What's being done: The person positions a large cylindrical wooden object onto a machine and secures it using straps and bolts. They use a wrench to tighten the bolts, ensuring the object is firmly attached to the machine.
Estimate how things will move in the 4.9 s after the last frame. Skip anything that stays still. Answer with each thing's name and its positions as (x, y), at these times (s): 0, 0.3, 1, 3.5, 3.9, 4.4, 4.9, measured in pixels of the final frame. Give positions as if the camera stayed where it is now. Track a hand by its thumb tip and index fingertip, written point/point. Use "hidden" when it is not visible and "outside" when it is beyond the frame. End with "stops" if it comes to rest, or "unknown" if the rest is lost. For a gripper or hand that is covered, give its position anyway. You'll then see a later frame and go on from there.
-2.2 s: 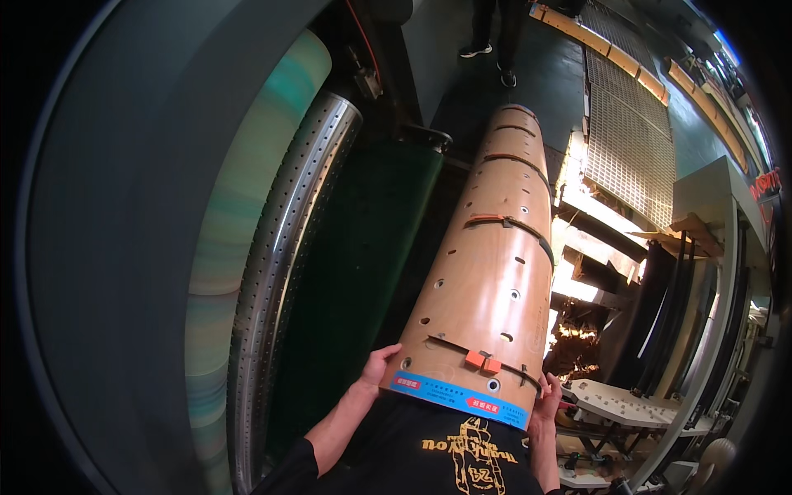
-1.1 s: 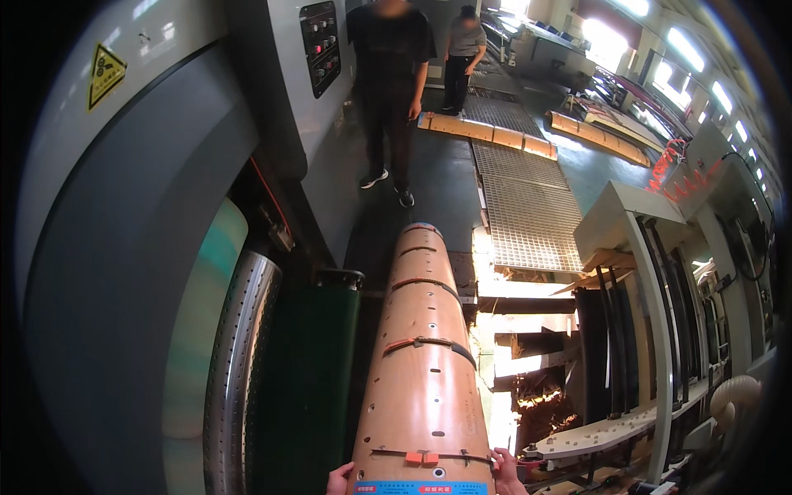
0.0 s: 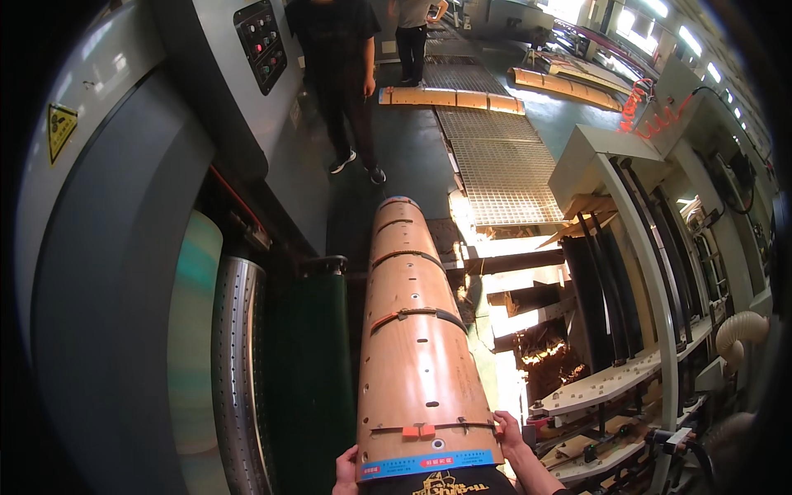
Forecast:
right hand: (498, 413)/(483, 415) (497, 414)/(482, 414) (496, 413)/(481, 416) (505, 410)/(507, 421) (507, 415)/(499, 417) (494, 420)/(488, 417) (498, 415)/(489, 411)

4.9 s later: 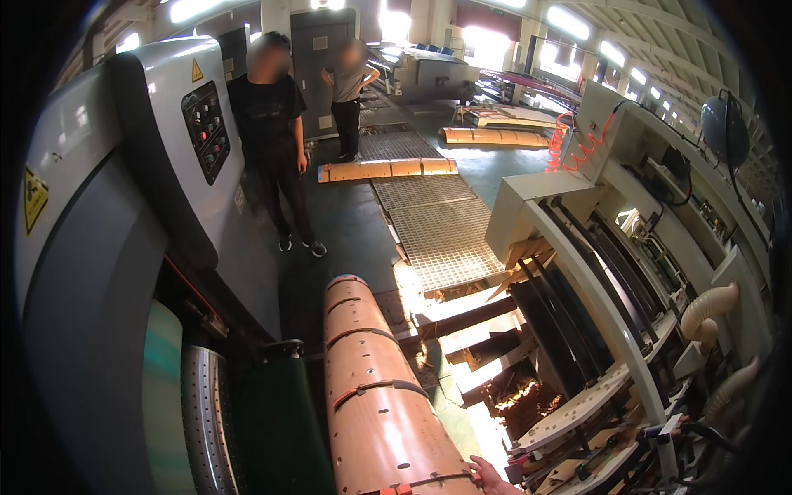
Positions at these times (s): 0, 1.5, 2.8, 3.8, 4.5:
large curved wooden cutting die: (377, 403) (368, 412) stops
right hand: (475, 462)/(466, 461) (483, 457)/(472, 462) (464, 453)/(454, 459) (485, 464)/(488, 467) (477, 461)/(473, 469)

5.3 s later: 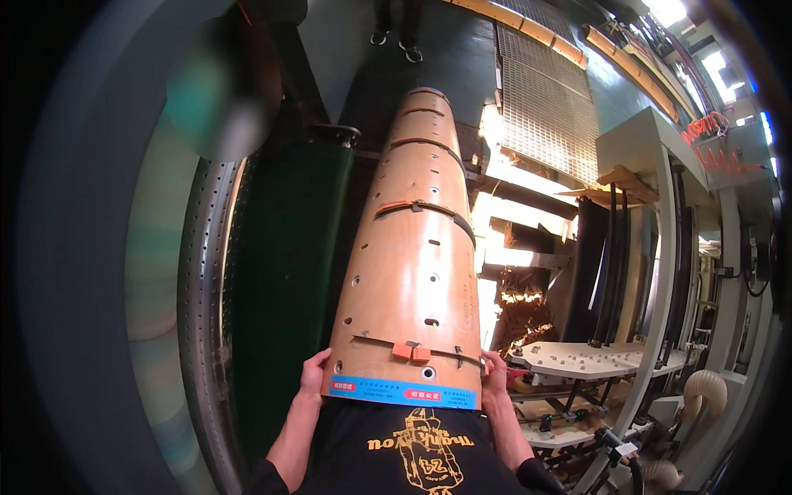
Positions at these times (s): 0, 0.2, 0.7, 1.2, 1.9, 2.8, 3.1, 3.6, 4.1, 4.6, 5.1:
right hand: (484, 352)/(470, 348) (485, 353)/(469, 350) (482, 352)/(467, 346) (484, 352)/(468, 351) (475, 351)/(461, 348) (483, 352)/(468, 349) (486, 350)/(472, 346) (488, 349)/(475, 351) (486, 348)/(488, 362) (486, 350)/(480, 357) (487, 351)/(476, 354)

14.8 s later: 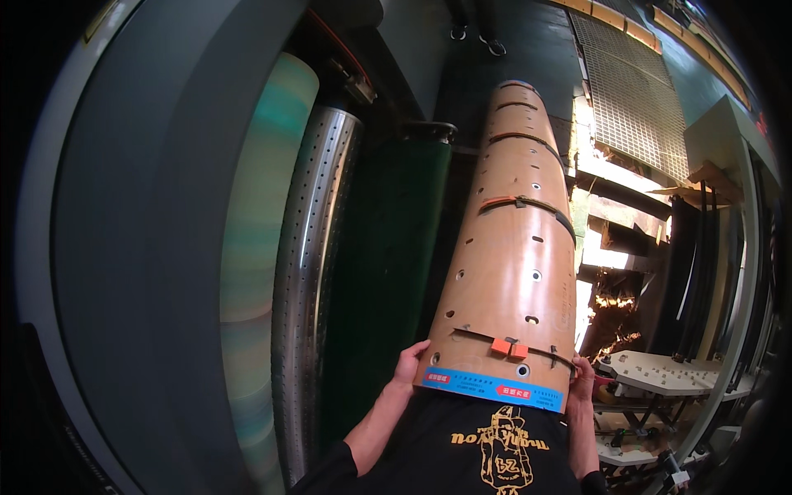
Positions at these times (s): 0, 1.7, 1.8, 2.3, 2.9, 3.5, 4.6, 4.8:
large curved wooden cutting die: (515, 235) (531, 239) (529, 239) (522, 236) (526, 221) (527, 221) (529, 227) (527, 228)
left hand: (427, 341)/(442, 342) (413, 338)/(429, 337) (412, 339)/(428, 337) (416, 342)/(431, 339) (421, 334)/(424, 344) (419, 330)/(424, 335) (419, 330)/(428, 331) (419, 333)/(424, 340)
right hand: (574, 358)/(569, 353) (569, 361)/(565, 368) (568, 361)/(565, 368) (604, 333)/(594, 341) (570, 323)/(558, 318) (747, 183)/(736, 173) (617, 270)/(624, 273) (645, 322)/(648, 319)

